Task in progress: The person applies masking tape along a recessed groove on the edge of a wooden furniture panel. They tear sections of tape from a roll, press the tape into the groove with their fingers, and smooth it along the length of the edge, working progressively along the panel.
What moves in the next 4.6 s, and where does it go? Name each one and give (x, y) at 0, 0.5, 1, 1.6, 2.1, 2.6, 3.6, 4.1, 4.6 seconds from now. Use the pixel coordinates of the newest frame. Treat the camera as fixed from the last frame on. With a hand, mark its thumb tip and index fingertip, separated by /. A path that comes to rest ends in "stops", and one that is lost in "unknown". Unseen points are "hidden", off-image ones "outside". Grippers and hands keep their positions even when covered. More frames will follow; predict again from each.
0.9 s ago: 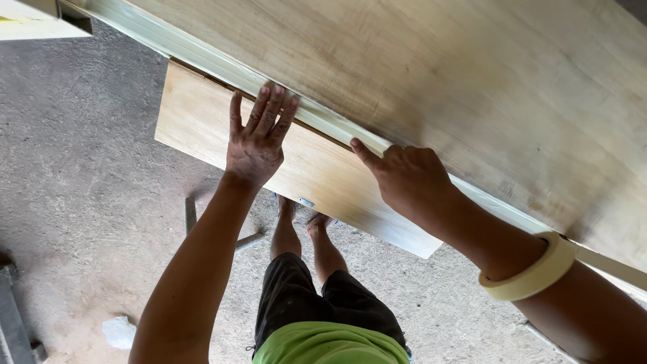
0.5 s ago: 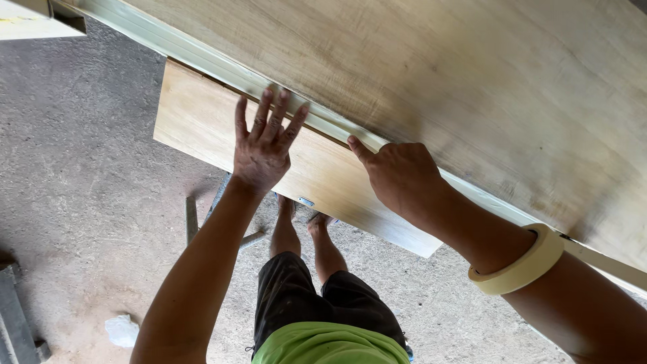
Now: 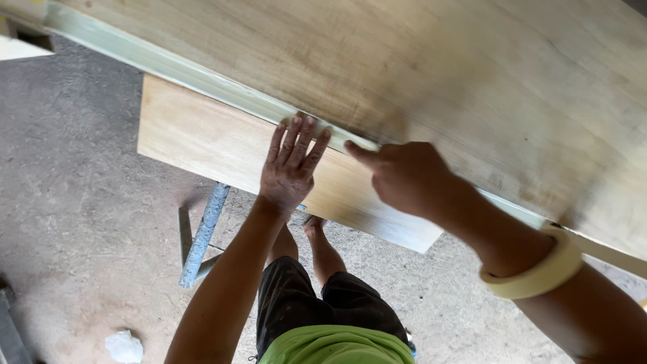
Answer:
masking tape roll with blue core: hidden hidden (446, 187) (433, 187) hidden hidden hidden (477, 219) (506, 243)
left hand: (302, 143)/(333, 119) (297, 141)/(327, 122) (333, 150)/(360, 131) (345, 158)/(374, 142) (347, 157)/(379, 145) (385, 168)/(420, 153) (378, 177)/(407, 161) (390, 194)/(427, 174) (386, 193)/(415, 178)
right hand: (380, 171)/(352, 141) (409, 198)/(374, 163) (404, 198)/(373, 156) (431, 203)/(403, 173) (426, 213)/(402, 171) (428, 211)/(405, 175) (442, 226)/(421, 183) (466, 238)/(449, 204) (465, 249)/(449, 197)

